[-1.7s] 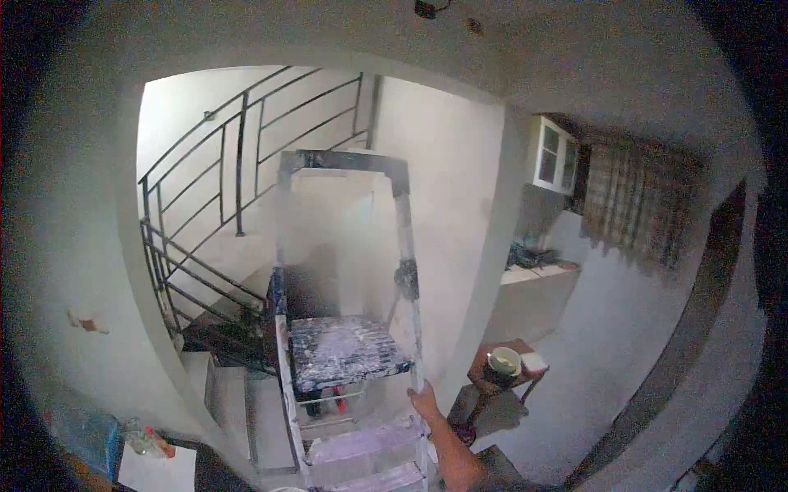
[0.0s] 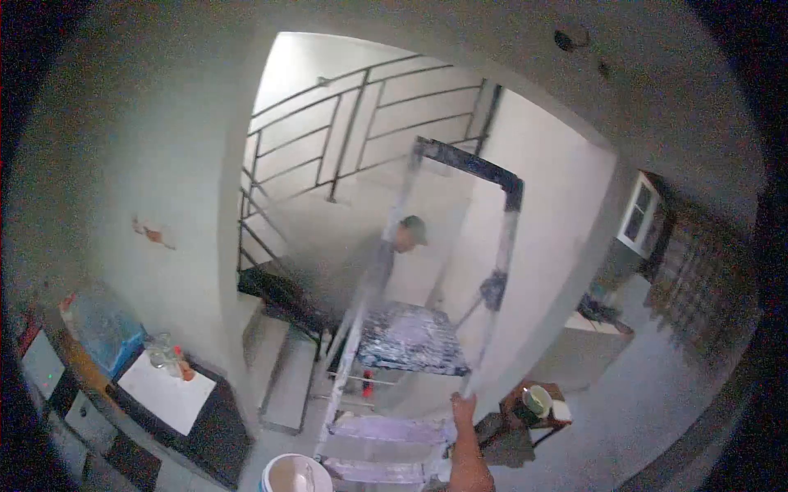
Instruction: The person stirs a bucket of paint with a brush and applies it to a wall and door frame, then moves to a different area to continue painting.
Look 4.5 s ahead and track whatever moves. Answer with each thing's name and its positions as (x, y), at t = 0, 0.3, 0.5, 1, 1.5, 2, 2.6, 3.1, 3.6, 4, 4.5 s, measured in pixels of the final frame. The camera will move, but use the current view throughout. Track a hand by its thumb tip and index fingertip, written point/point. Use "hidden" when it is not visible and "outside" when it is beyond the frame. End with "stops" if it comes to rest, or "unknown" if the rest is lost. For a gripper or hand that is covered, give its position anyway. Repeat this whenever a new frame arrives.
white and blue paint bucket: hidden hidden hidden (266, 477) (259, 489) outside outside outside outside outside outside
paint-covered brush: hidden hidden hidden (276, 477) (266, 482) outside outside hidden hidden hidden hidden

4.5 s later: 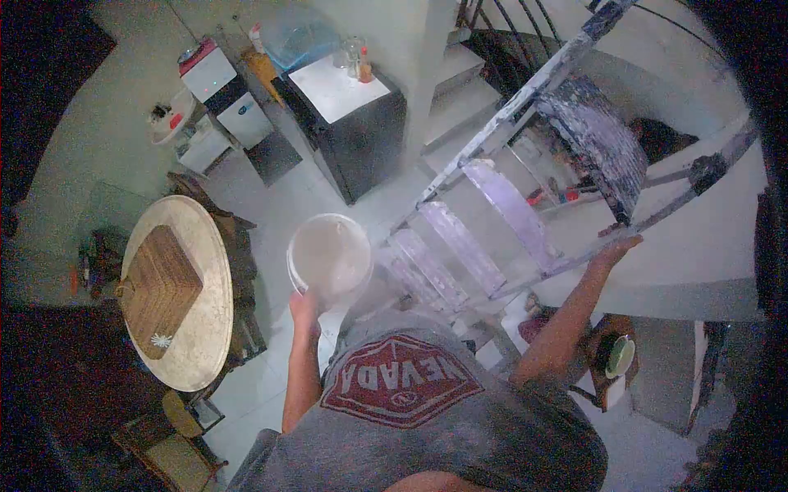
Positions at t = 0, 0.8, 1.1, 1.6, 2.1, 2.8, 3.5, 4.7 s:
white and blue paint bucket: (330, 257) (314, 257) (313, 262) (308, 263) (309, 266) (285, 276) (276, 279) (300, 246)
left hand: (315, 285)/(317, 287) (300, 283)/(302, 284) (299, 287)/(303, 289) (296, 292)/(299, 290) (296, 294)/(300, 297) (273, 305)/(279, 305) (264, 299)/(268, 302) (283, 251)/(283, 254)
right hand: (641, 238)/(622, 222) (640, 239)/(624, 221) (641, 240)/(624, 222) (640, 239)/(624, 221) (640, 238)/(622, 222) (644, 241)/(625, 221) (628, 230)/(621, 219) (336, 285)/(340, 286)

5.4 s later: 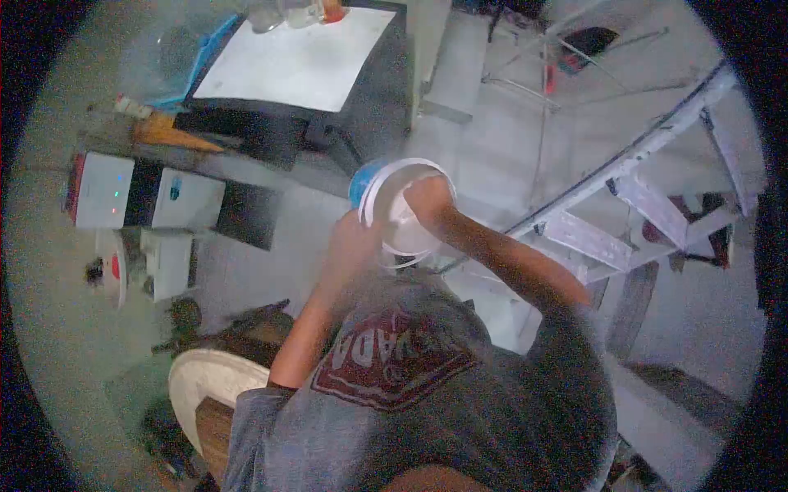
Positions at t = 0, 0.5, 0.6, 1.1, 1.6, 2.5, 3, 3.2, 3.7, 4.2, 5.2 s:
white and blue paint bucket: (403, 207) (412, 161) (415, 147) (447, 71) (448, 44) (436, 44) (437, 52) (438, 58) (438, 53) (435, 46) (436, 33)
paint-covered brush: (405, 209) (429, 172) (424, 153) (464, 96) (466, 54) (450, 53) (453, 52) (450, 56) (450, 67) (452, 63) outside
left hand: (375, 220)/(369, 216) (374, 171)/(374, 166) (377, 151)/(376, 145) (413, 75)/(408, 78) (422, 54)/(420, 58) (416, 54)/(413, 61) (414, 68)/(413, 73) (411, 73)/(407, 76) (413, 71)/(410, 74) (413, 56)/(408, 57) (413, 48)/(414, 57)
right hand: (420, 199)/(423, 200) (435, 164)/(449, 171) (444, 155)/(454, 158) (465, 101)/(470, 99) (475, 59)/(482, 59) (459, 63)/(457, 63) (454, 54)/(462, 64) (452, 58)/(459, 67) (449, 74)/(450, 77) (451, 58)/(454, 63) (479, 10)/(473, 3)

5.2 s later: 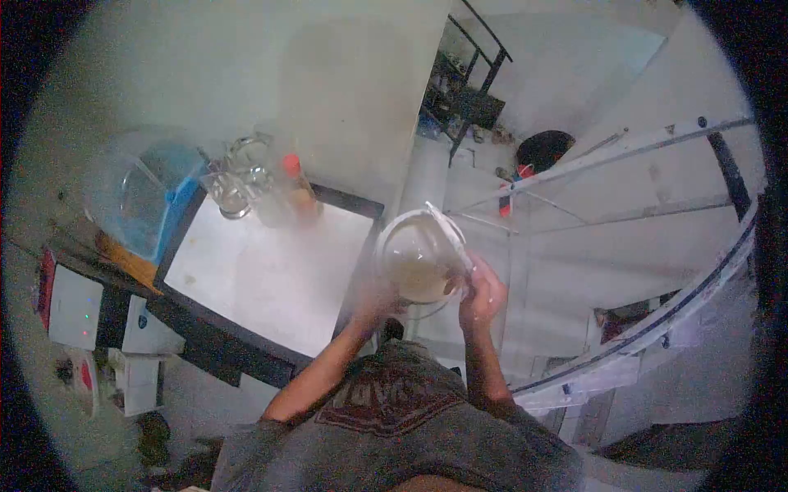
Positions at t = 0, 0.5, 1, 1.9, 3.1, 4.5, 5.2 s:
white and blue paint bucket: (421, 257) (417, 268) (419, 263) (425, 274) stops
paint-covered brush: (452, 239) (431, 118) (440, 170) (437, 279) (414, 106) (417, 127) (427, 118)
left hand: (398, 282)/(397, 285) (402, 286)/(397, 290) (400, 284)/(400, 288) (409, 289)/(399, 290) (409, 295)/(399, 290) stops
right hand: (476, 269)/(469, 250) (429, 165)/(437, 131) (452, 213)/(458, 186) (448, 294)/(446, 284) (411, 147)/(417, 123) (415, 150)/(416, 142) (427, 130)/(432, 120)

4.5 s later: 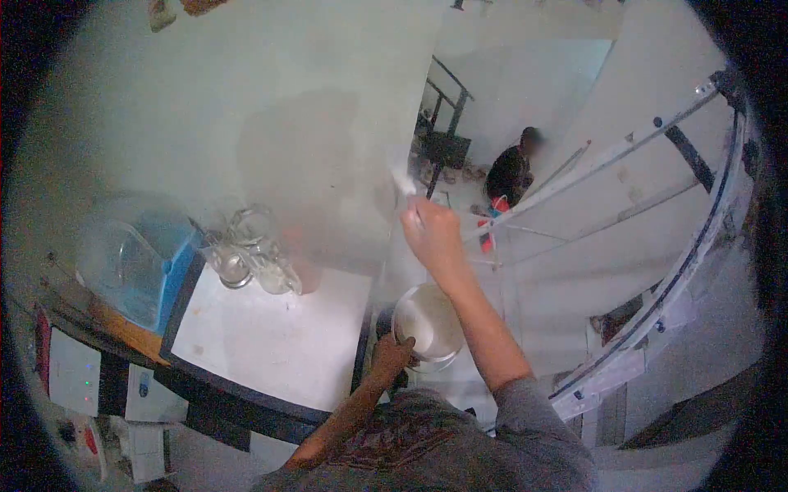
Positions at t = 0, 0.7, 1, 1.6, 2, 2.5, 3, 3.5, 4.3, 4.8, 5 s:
paint-covered brush: (409, 191) (420, 183) (440, 107) (436, 95) (474, 61) (461, 76) (426, 135) (428, 101) (403, 192) (399, 192) (396, 190)
right hand: (410, 212)/(410, 204) (421, 194)/(424, 184) (446, 133)/(447, 117) (451, 112)/(450, 97) (537, 77)/(494, 72) (481, 82)/(483, 88) (426, 138)/(435, 154) (422, 107)/(429, 102) (394, 200)/(403, 194) (391, 201)/(400, 196) (389, 202)/(397, 198)

